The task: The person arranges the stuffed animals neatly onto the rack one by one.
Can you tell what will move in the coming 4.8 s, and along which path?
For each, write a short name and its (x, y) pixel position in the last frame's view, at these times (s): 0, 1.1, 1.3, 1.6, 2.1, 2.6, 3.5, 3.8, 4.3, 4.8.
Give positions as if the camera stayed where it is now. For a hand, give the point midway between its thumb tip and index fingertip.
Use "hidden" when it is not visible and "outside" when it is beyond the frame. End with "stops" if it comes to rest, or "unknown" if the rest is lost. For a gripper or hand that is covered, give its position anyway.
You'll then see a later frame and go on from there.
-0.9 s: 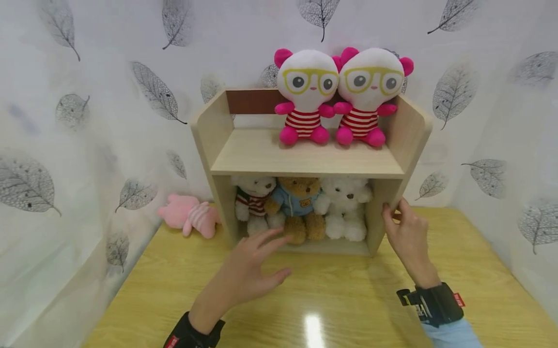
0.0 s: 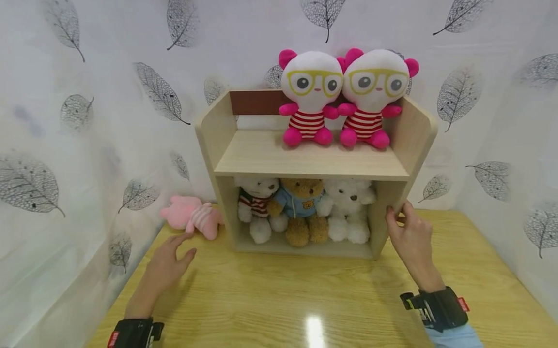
pink plush hippo in striped shirt: (194, 215) (194, 215) (192, 214) (187, 224) (171, 238) (167, 241) (173, 253) (175, 253) (176, 253) (180, 254)
left hand: (193, 242) (196, 236) (195, 237) (185, 242) (163, 243) (172, 246) (170, 255) (170, 256) stops

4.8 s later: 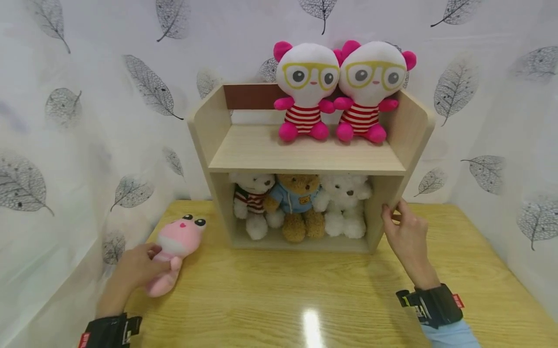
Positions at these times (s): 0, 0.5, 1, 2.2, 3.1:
pink plush hippo in striped shirt: (174, 252) (190, 269) (229, 259) (240, 126) (242, 98)
left hand: (165, 257) (179, 273) (217, 265) (235, 147) (245, 118)

